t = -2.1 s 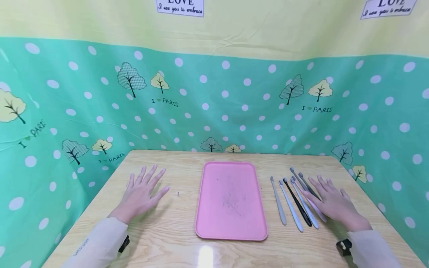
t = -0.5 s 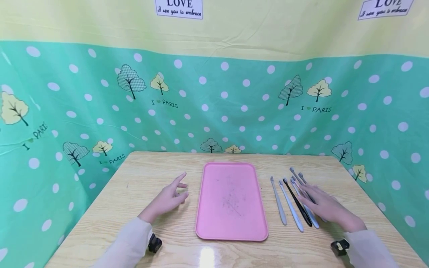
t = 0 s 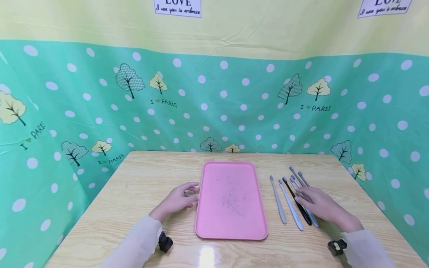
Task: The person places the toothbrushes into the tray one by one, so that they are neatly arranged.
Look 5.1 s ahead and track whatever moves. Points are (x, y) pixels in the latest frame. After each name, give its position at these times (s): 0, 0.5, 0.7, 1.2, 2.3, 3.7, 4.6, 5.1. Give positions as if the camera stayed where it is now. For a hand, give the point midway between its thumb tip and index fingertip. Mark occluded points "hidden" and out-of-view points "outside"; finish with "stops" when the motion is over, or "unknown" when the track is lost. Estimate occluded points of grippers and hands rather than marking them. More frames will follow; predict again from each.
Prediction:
gray toothbrush: (278, 200) (278, 200) (278, 200) (278, 200) (275, 199) (243, 192) (218, 191) (209, 192)
right hand: (295, 195) (290, 197) (287, 200) (280, 208) (276, 212) (244, 205) (217, 205) (206, 207)

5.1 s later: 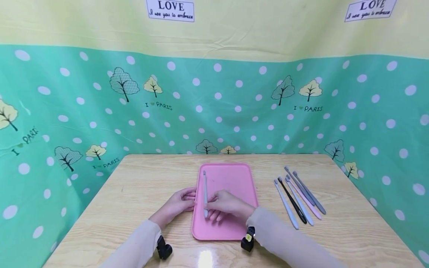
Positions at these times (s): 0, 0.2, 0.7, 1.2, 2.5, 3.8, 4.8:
right hand: (202, 208) (200, 209) (196, 211) (198, 207) (202, 207) (234, 202) (265, 206)

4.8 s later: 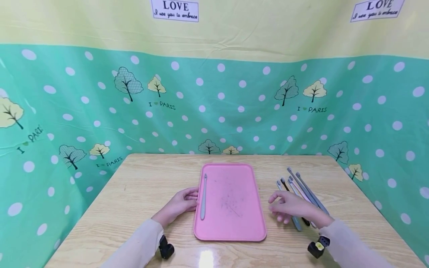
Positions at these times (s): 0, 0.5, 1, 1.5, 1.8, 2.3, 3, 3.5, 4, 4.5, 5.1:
light blue toothbrush: (289, 205) (289, 205) (289, 206) (288, 206) (288, 205) (286, 205) (285, 205) (279, 201) (268, 196) (252, 195) (234, 196)
right hand: (268, 207) (285, 209) (291, 213) (289, 214) (289, 214) (287, 215) (286, 215) (279, 210) (267, 204) (252, 204) (232, 206)

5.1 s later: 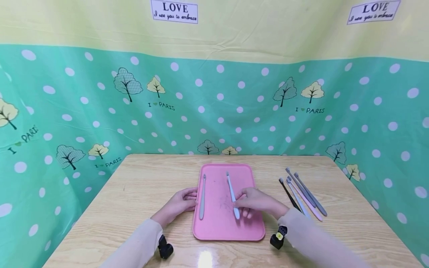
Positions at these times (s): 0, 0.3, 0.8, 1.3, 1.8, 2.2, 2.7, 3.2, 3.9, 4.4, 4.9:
light blue toothbrush: (233, 196) (225, 196) (216, 197) (211, 197) stops
right hand: (231, 206) (224, 207) (214, 208) (208, 209) (206, 210) (206, 209) (206, 207) (206, 207) (206, 208) (211, 203) (223, 199)

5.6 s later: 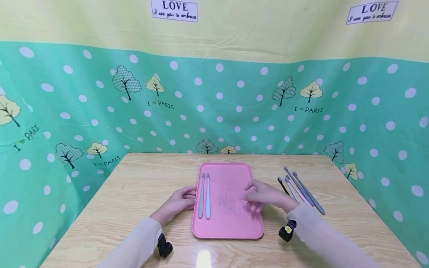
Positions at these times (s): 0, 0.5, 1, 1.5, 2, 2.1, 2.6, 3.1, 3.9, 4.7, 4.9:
black toothbrush: (289, 195) (289, 195) (289, 195) (289, 195) (292, 200) (293, 201) (293, 201) (290, 201) (287, 198) (269, 193) (262, 192)
right hand: (243, 195) (257, 197) (278, 201) (295, 204) (295, 209) (295, 209) (293, 210) (290, 211) (286, 207) (267, 201) (260, 201)

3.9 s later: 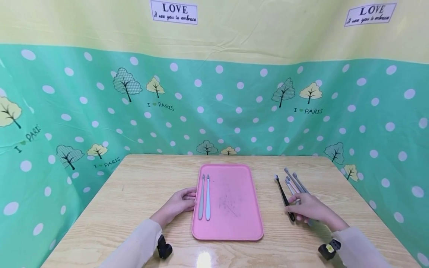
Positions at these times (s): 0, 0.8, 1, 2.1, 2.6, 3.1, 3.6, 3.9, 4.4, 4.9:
black toothbrush: (285, 198) (266, 193) (259, 192) (230, 195) (221, 198) (217, 198) stops
right hand: (286, 208) (267, 202) (260, 202) (229, 206) (219, 209) (214, 211) (213, 209) (212, 209) (212, 207) (212, 205)

